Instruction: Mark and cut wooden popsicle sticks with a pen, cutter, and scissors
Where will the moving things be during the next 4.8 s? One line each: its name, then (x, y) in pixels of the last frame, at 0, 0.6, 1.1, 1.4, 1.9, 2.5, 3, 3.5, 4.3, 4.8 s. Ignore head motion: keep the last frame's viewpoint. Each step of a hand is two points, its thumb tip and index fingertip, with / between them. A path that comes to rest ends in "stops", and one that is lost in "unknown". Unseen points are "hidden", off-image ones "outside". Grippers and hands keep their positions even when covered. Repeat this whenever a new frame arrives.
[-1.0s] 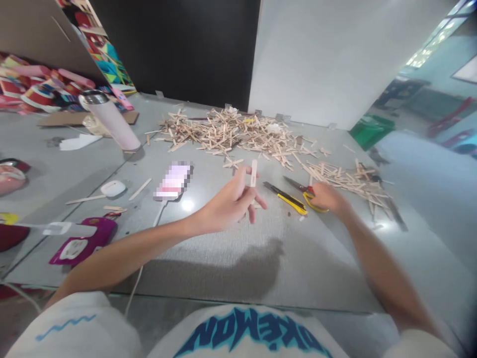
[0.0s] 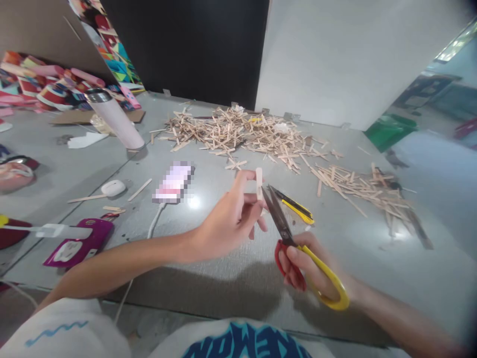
scissors with red and yellow handles: (289, 244) (289, 242) (289, 238) (286, 236) (286, 234) (283, 227) (283, 226) (284, 224) (292, 233) (292, 233)
left hand: (270, 200)/(262, 190) (269, 201)/(262, 190) (266, 203)/(263, 188) (262, 205)/(262, 189) (249, 205)/(260, 192) (245, 200)/(259, 188) (250, 203)/(258, 192) (252, 196)/(264, 186) (263, 199)/(258, 188) (260, 199)/(262, 189)
right hand: (282, 248)/(288, 275) (278, 245)/(294, 277) (272, 249)/(299, 272) (273, 247)/(294, 267) (272, 245)/(298, 264) (277, 230)/(301, 269) (278, 231)/(300, 266) (280, 228)/(307, 264) (290, 237)/(304, 276) (284, 238)/(308, 278)

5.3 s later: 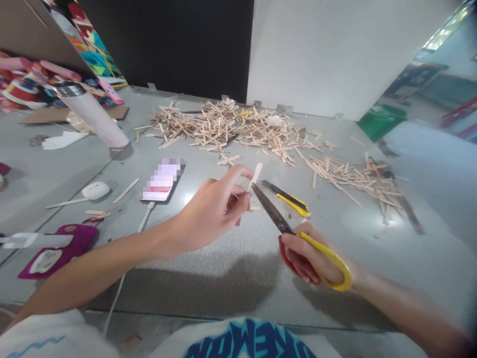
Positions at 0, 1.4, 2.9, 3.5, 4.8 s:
scissors with red and yellow handles: (288, 231) (288, 225) (288, 218) (288, 219) (291, 227)
left hand: (249, 196)/(253, 186) (249, 196)/(247, 188) (243, 191)/(248, 186) (244, 179)/(245, 176) (242, 184)/(244, 202)
right hand: (275, 234)/(306, 274) (283, 231)/(305, 265) (283, 221)/(315, 259) (285, 224)/(295, 257) (280, 242)/(300, 259)

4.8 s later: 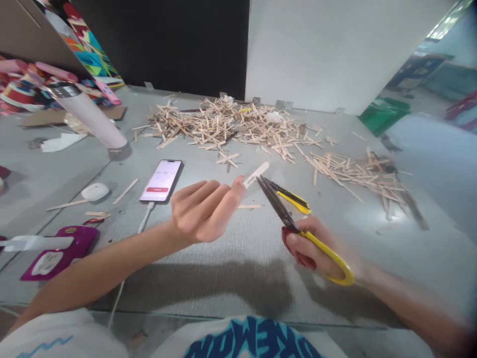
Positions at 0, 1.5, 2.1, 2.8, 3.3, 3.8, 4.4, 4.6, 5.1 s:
scissors with red and yellow handles: (291, 226) (289, 229) (289, 229) (289, 229) (275, 217) (303, 213) (319, 207) stops
yellow and black utility cutter: (291, 198) (291, 198) (291, 198) (291, 198) (291, 198) (291, 198) (287, 194) (299, 183) (310, 183)
wooden popsicle stick: (256, 174) (225, 191) (225, 191) (225, 191) (230, 191) (243, 176) (251, 182) stops
wooden popsicle stick: (248, 207) (248, 207) (248, 207) (248, 207) (248, 207) (248, 207) (247, 201) (250, 199) (256, 193)
left hand: (240, 182)/(243, 201) (285, 222)/(303, 207) (257, 138)/(283, 147) (270, 162)/(280, 164) (232, 193)/(235, 195) (236, 177)/(241, 179) (236, 196)/(238, 199) (235, 187)/(239, 188) (248, 186)/(253, 184)
right hand: (281, 241)/(301, 258) (278, 211)/(265, 211) (237, 222)/(207, 210) (247, 205)/(224, 200) (281, 215)/(285, 214) (322, 206)/(323, 212) (300, 192)/(294, 194) (316, 185)/(307, 186) (262, 192)/(261, 198)

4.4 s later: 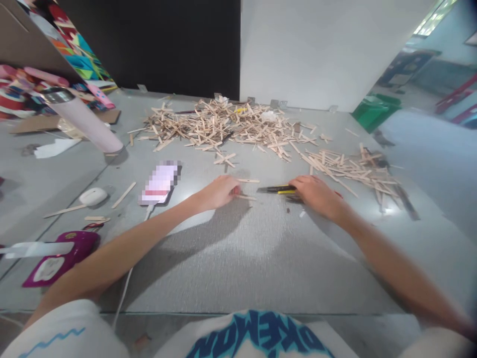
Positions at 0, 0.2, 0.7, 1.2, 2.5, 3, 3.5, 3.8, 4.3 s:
yellow and black utility cutter: (283, 190) (295, 180) (307, 178) stops
wooden popsicle stick: (248, 181) (248, 181) (250, 181) (245, 179) (221, 175) (222, 170) (227, 170) (224, 167) (234, 167)
wooden popsicle stick: (245, 198) (247, 196) (253, 191) (245, 216) (248, 197) (256, 164) (234, 189) (258, 167) (252, 186)
left hand: (234, 195)/(236, 198) (233, 186)/(237, 187) (246, 184)/(251, 182) (227, 182)/(236, 186) (210, 177)/(213, 179) (208, 173)/(209, 177) (225, 180)/(225, 178) (230, 180)/(219, 177) (238, 181)/(229, 181)
right hand: (297, 188)/(291, 191) (312, 181)/(303, 182) (260, 190)/(259, 196) (253, 212)/(257, 222) (255, 200)/(256, 210) (266, 165)/(264, 174) (246, 192)/(248, 199) (269, 169)/(268, 177) (262, 188)/(263, 196)

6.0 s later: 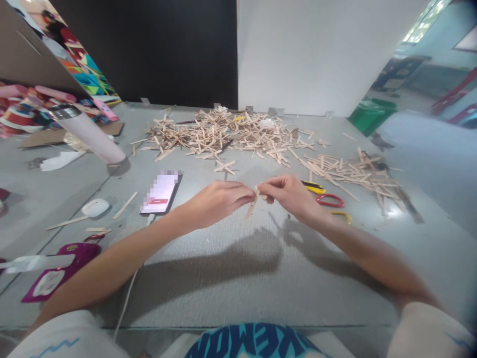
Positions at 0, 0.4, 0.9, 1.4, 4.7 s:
wooden popsicle stick: (253, 193) hidden hidden hidden (217, 165)
wooden popsicle stick: (252, 206) (254, 195) (254, 195) (248, 207) (213, 183)
left hand: (251, 197)/(252, 201) (244, 198)/(243, 204) (242, 196)/(242, 203) (235, 187)/(236, 192) (217, 166)/(215, 163)
right hand: (255, 186)/(265, 202) (256, 188)/(261, 201) (255, 190)/(262, 204) (254, 191)/(260, 205) (219, 189)/(215, 195)

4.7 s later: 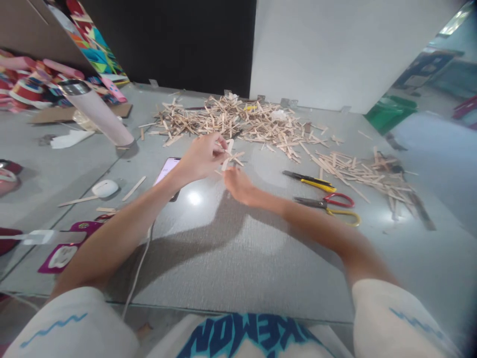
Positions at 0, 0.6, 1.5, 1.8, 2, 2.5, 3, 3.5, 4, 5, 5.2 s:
scissors with red and yellow handles: (324, 204) (324, 204) (324, 204) (325, 202) (348, 208) (367, 208) stops
yellow and black utility cutter: (314, 182) (314, 182) (326, 174) (338, 177) stops
wooden popsicle stick: (228, 154) (233, 162) (241, 167) (241, 167) (241, 167) (241, 167) (242, 177) (235, 168) (232, 163) (230, 191) (228, 204)
wooden popsicle stick: (221, 173) (276, 147) hidden hidden hidden (319, 218) (274, 158) (275, 155) (275, 151) (265, 182) (271, 188)
left hand: (228, 156)/(226, 152) (233, 163)/(229, 165) (235, 170)/(232, 173) (235, 171)/(233, 173) (235, 169)/(232, 172) (237, 170)/(233, 173) (236, 178)/(233, 181) (228, 172)/(225, 174) (226, 169)/(225, 170) (243, 175)/(243, 184) (262, 201)/(256, 206)
right hand: (226, 179)/(222, 186) (284, 149)/(283, 157) (335, 173)/(331, 174) (333, 190)/(330, 191) (356, 190)/(352, 192) (329, 211)/(324, 217) (280, 157)/(280, 165) (262, 234)/(263, 240) (274, 149)/(274, 157) (277, 188)/(265, 185) (279, 197)/(265, 198)

